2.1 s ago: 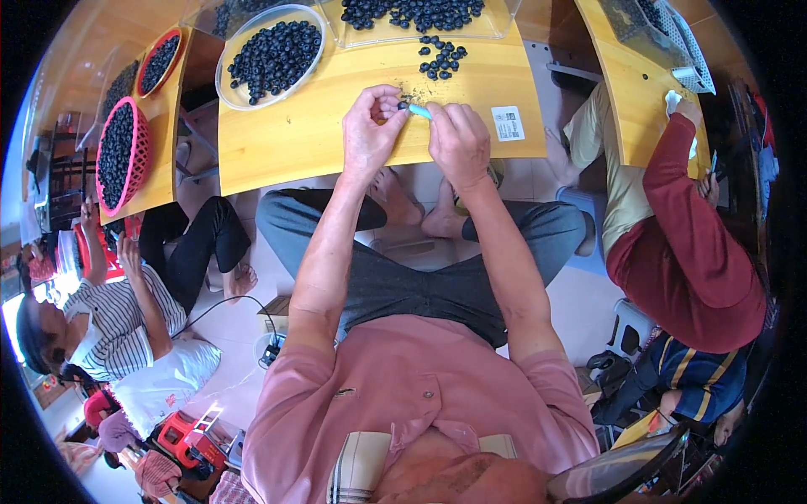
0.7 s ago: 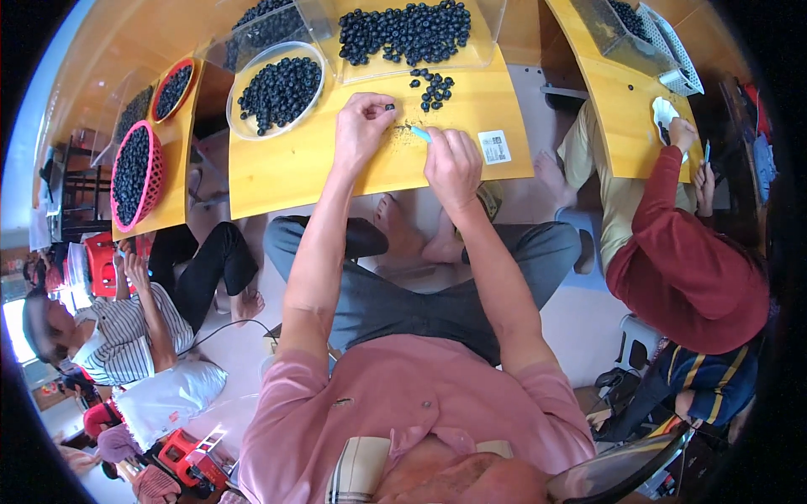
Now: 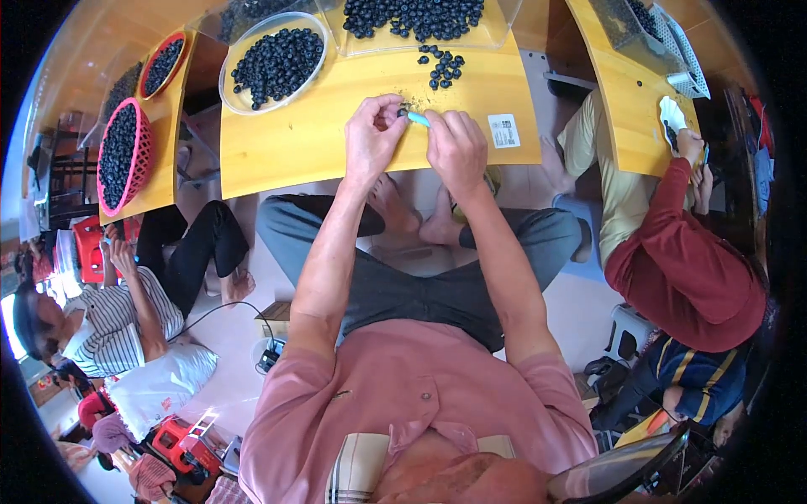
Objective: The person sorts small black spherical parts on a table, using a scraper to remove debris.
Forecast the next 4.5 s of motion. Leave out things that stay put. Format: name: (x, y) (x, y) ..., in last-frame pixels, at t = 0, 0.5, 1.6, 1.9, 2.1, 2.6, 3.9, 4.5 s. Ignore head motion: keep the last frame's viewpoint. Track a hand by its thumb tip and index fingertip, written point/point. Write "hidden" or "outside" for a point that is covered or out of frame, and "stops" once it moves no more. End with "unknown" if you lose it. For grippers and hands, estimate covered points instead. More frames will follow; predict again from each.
small black bead: (424, 59) (424, 59) (424, 59) (421, 58) (403, 56) (386, 109) (395, 110) hidden
left hand: (405, 118)/(398, 99) (407, 120)/(397, 100) (405, 56)/(407, 47) (419, 63)/(425, 54) (402, 64)/(403, 53) (392, 112)/(387, 104) (395, 115)/(391, 100) (412, 75)/(407, 65)

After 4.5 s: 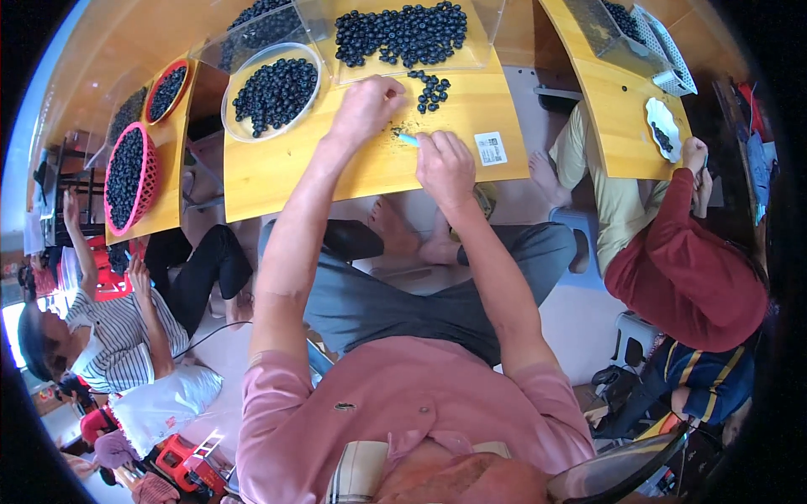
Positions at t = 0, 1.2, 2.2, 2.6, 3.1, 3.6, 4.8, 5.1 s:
small black bead: hidden (393, 137) (386, 136) (274, 98) hidden hidden hidden hidden
small black bead: (411, 74) (411, 74) (411, 74) (411, 74) (410, 75) hidden (386, 90) (379, 97)
left hand: (402, 100)/(397, 91) (396, 142)/(388, 125) (389, 141)/(385, 132) (287, 96)/(288, 87) (408, 80)/(412, 71) (401, 92)/(401, 85) (383, 95)/(388, 86) (383, 105)/(380, 94)

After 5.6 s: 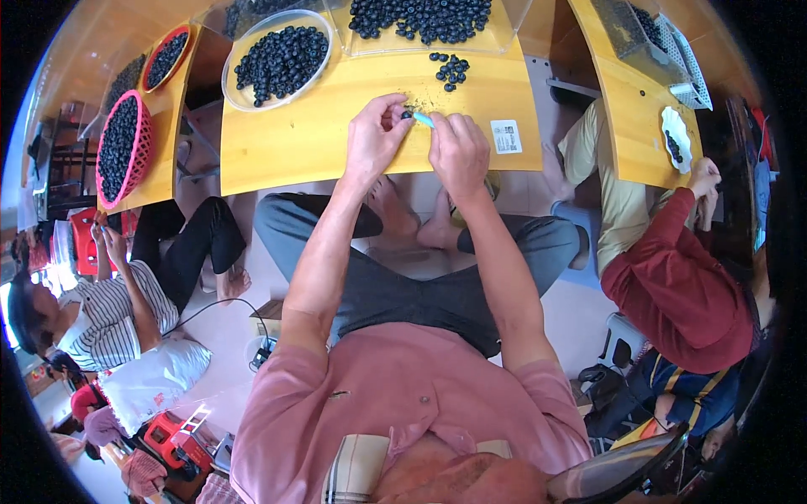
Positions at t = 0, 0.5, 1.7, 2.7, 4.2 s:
small black bead: (444, 57) (444, 57) (444, 57) (384, 95) (407, 112)
left hand: (407, 120)/(401, 99) (408, 122)/(401, 98) (396, 56)/(406, 43) (384, 99)/(379, 90) (411, 118)/(401, 96)

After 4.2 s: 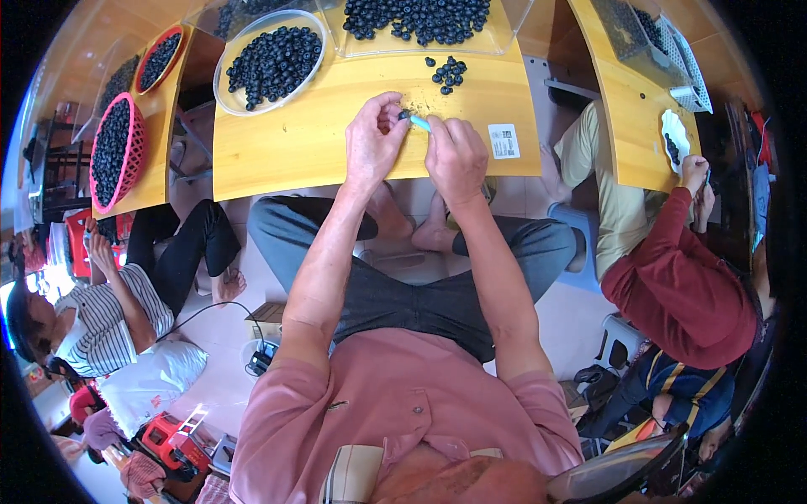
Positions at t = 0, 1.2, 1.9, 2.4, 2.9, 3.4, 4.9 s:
small black bead: (403, 115) (368, 106) (397, 114) (401, 117) (392, 114) hidden hidden
small black bead: (430, 62) (430, 62) (430, 62) (430, 62) (430, 62) (430, 62) (398, 120)
left hand: (407, 121)/(397, 98) (375, 110)/(366, 102) (401, 119)/(392, 99) (403, 122)/(393, 100) (393, 119)/(386, 105) (368, 55)/(385, 42) (401, 125)/(393, 102)

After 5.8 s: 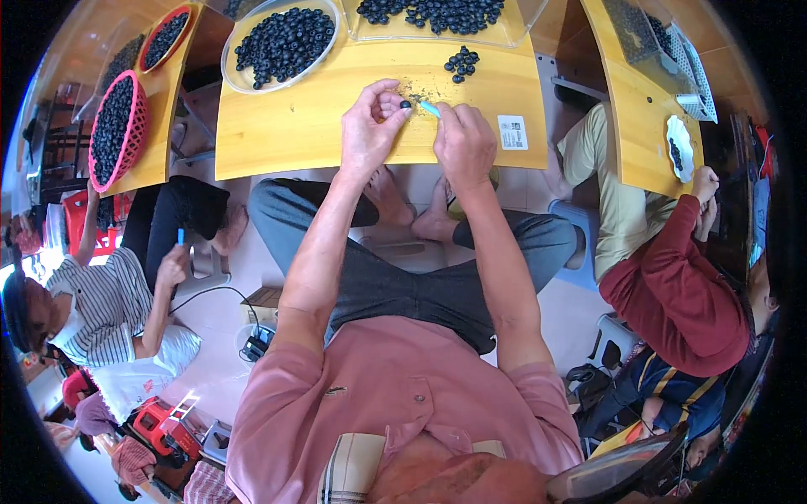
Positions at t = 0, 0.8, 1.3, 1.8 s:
small black bead: (405, 105) (326, 34) hidden hidden
small black bead: hidden hidden (441, 67) (380, 71)
left hand: (407, 110)/(398, 86) (337, 40)/(339, 24) (436, 72)/(443, 64) (386, 75)/(384, 65)

